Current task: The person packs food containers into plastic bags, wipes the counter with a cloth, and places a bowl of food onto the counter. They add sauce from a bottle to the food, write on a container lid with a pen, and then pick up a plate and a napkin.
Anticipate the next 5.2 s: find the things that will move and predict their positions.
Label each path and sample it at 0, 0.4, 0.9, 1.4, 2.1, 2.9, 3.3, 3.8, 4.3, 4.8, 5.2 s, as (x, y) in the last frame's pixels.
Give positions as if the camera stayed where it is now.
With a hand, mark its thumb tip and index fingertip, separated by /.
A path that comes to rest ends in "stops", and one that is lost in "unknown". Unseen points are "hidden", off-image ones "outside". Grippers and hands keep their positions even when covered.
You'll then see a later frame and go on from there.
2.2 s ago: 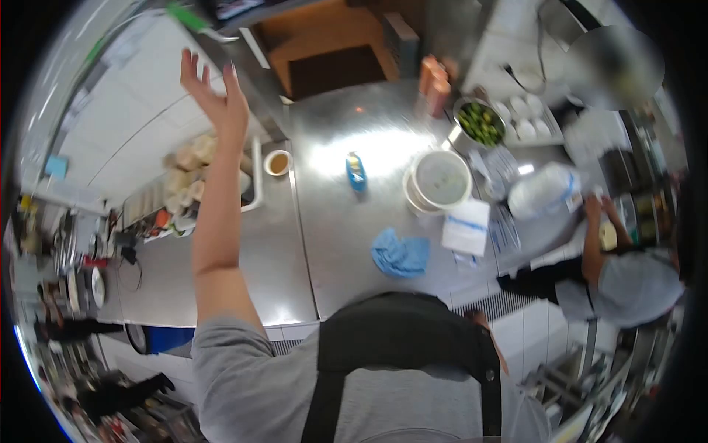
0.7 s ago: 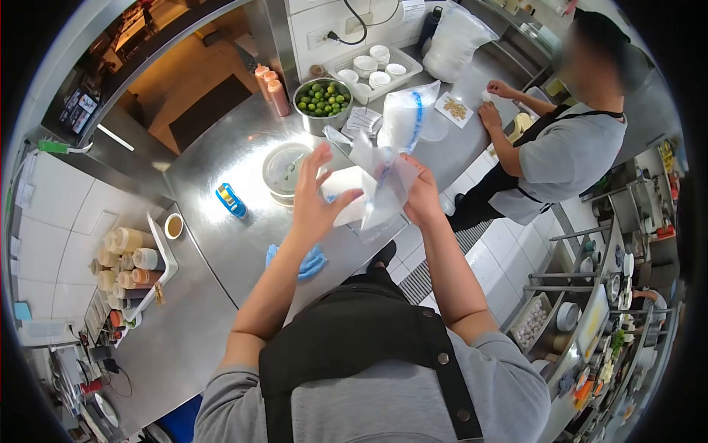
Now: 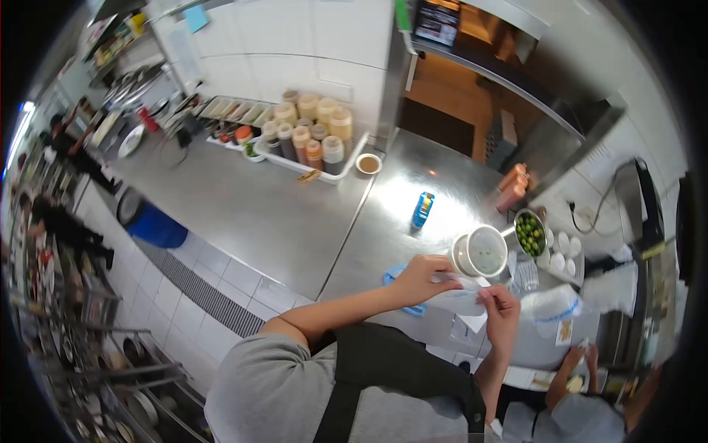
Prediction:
clear plastic bag: (459, 295) (370, 298) (313, 311) (415, 315) (535, 355) (570, 369) (568, 365) (572, 348) (547, 321) (559, 306) (550, 300)
left hand: (460, 288)/(446, 279) (356, 270)/(343, 287) (275, 271)/(272, 250) (429, 316)/(445, 307) (545, 333)/(541, 333) (570, 341)/(562, 342) (568, 332)/(557, 331) (571, 322)/(570, 324) (560, 288)/(559, 287) (554, 292)/(544, 278) (539, 315)/(540, 289)
right hand: (482, 294)/(481, 296) (412, 268)/(414, 270) (381, 288)/(382, 285) (446, 307)/(449, 308) (553, 347)/(555, 341) (586, 355)/(582, 355) (584, 361)/(580, 359) (590, 336)/(587, 337) (571, 302)/(569, 304) (576, 315)/(577, 302) (544, 314)/(555, 303)

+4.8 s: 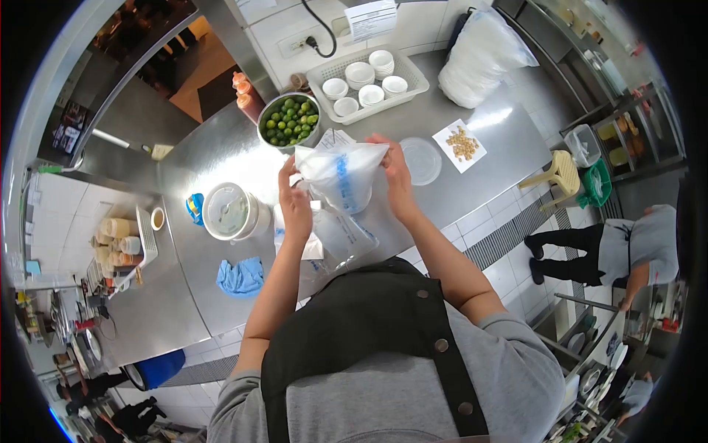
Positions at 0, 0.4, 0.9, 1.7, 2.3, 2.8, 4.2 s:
clear plastic bag: (341, 177) (345, 170) (352, 169) stops
clear plastic bag: hidden hidden (242, 286) (182, 289) (182, 296) (215, 308) (283, 368)
left hand: (300, 181)/(302, 164) (346, 198)/(319, 174) (203, 270)/(221, 266) (145, 289)/(163, 275) (157, 278)/(169, 280) (216, 316)/(210, 309) (266, 346)/(265, 336)
right hand: (377, 165)/(376, 142) (349, 194)/(361, 163) (332, 264)/(327, 255) (200, 306)/(198, 292) (180, 289)/(184, 276) (225, 301)/(226, 297) (251, 362)/(281, 366)

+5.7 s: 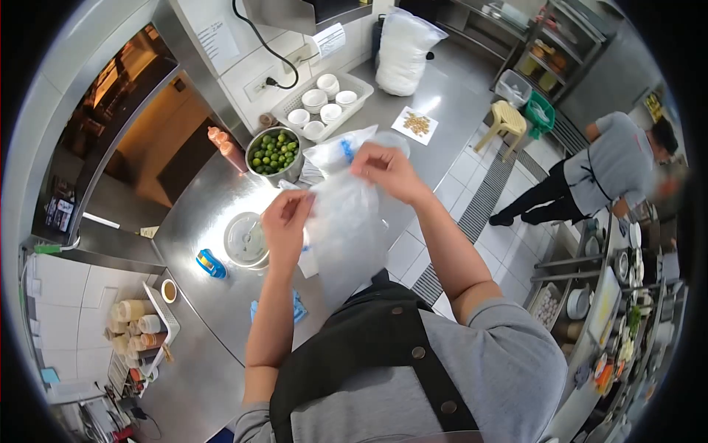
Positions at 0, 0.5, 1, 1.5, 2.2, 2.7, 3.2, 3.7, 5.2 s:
clear plastic bag: (346, 233) (359, 184) (336, 161) (343, 152) (333, 163) (370, 150) (350, 157) (352, 168) (352, 168)
blue cloth: (290, 310) (290, 310) (290, 310) (290, 310) (290, 310) (290, 310) (290, 310) (290, 310) (273, 321)
left hand: (309, 198)/(310, 195) (318, 149)/(323, 155) (316, 185)/(319, 184) (325, 149)/(306, 143) (328, 185)/(318, 180) (327, 154)/(318, 138) (324, 156)/(321, 154) (358, 225)/(342, 211) (265, 336)/(262, 330)
right hand: (355, 172)/(354, 172) (357, 136)/(355, 137) (365, 150)/(362, 150) (354, 144)/(353, 136) (350, 192)/(353, 156) (372, 154)/(379, 120) (356, 177)/(359, 152) (397, 226)/(402, 203) (284, 328)/(285, 322)

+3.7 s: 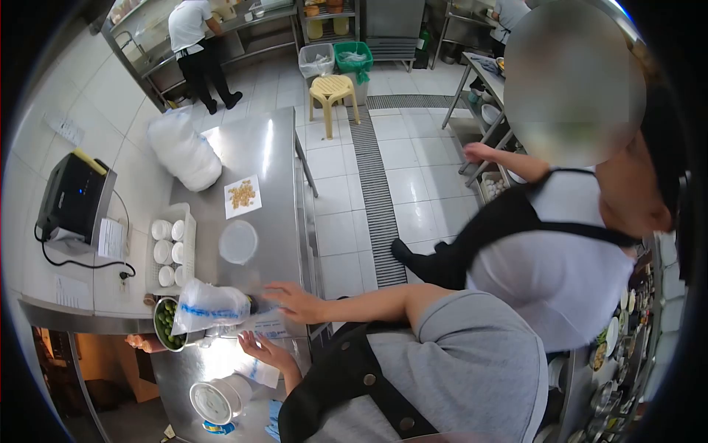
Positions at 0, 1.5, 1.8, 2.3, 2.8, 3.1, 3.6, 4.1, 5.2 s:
blue cloth: (273, 419) (286, 441) (286, 440) outside outside outside (285, 440) (285, 432) outside
left hand: (258, 335)/(240, 335) outside/(288, 442) outside outside outside outside outside (306, 428)/(303, 428) outside
right hand: (283, 311)/(266, 297) (299, 429)/(294, 425) (299, 427)/(293, 422) (300, 431)/(294, 426) (300, 432)/(294, 428) (301, 432)/(294, 428) (303, 430)/(296, 426) (307, 431)/(297, 428) (312, 439)/(288, 442)

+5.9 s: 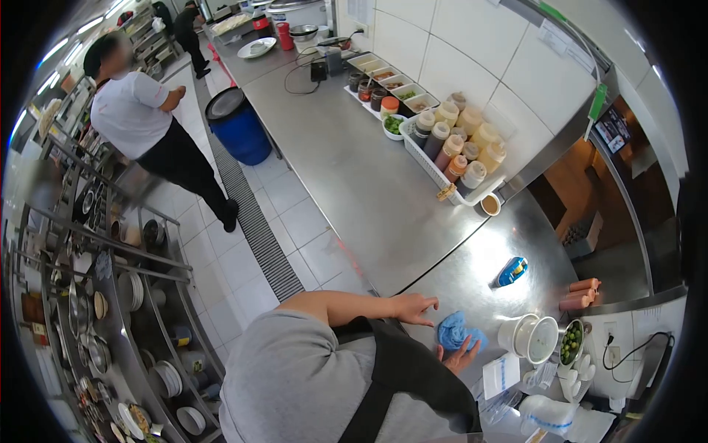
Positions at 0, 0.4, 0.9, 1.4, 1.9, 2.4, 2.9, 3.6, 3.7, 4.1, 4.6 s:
right hand: (441, 346)/(472, 336) (445, 345)/(475, 339) (444, 344)/(469, 336) (445, 345)/(469, 337) (445, 344)/(469, 336) (449, 343)/(475, 338) (448, 344)/(471, 337) (450, 346)/(473, 340) (452, 347)/(474, 340) (433, 404)/(450, 407) (315, 431)/(308, 431)

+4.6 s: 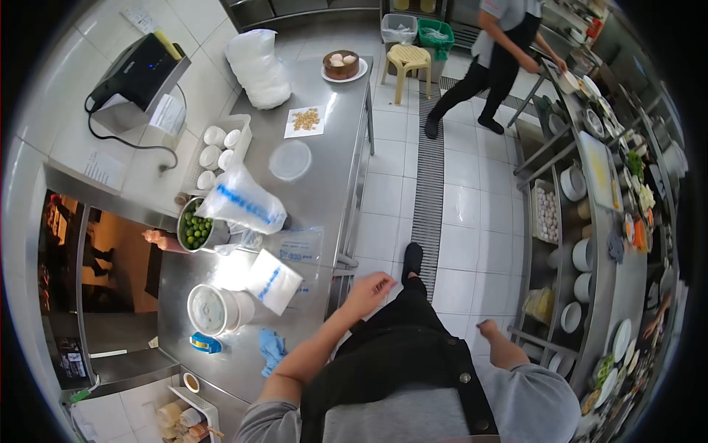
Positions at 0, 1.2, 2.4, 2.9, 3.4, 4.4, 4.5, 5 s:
bamboo steamer of dumplings on a white plate: (343, 66) (338, 68) (238, 388) (161, 328) (180, 312) (173, 327) stops
left hand: (393, 284)/(390, 282) (411, 351)/(407, 358) (270, 404)/(277, 407) (267, 423)/(271, 431) (230, 376)/(209, 376) outside outside outside
right hand: (474, 325)/(479, 326) (358, 71)/(362, 67) (248, 360)/(246, 354) (169, 320)/(169, 309) (186, 304)/(190, 296) (246, 387)/(228, 385) (245, 388)/(227, 387) (238, 400)/(214, 395)

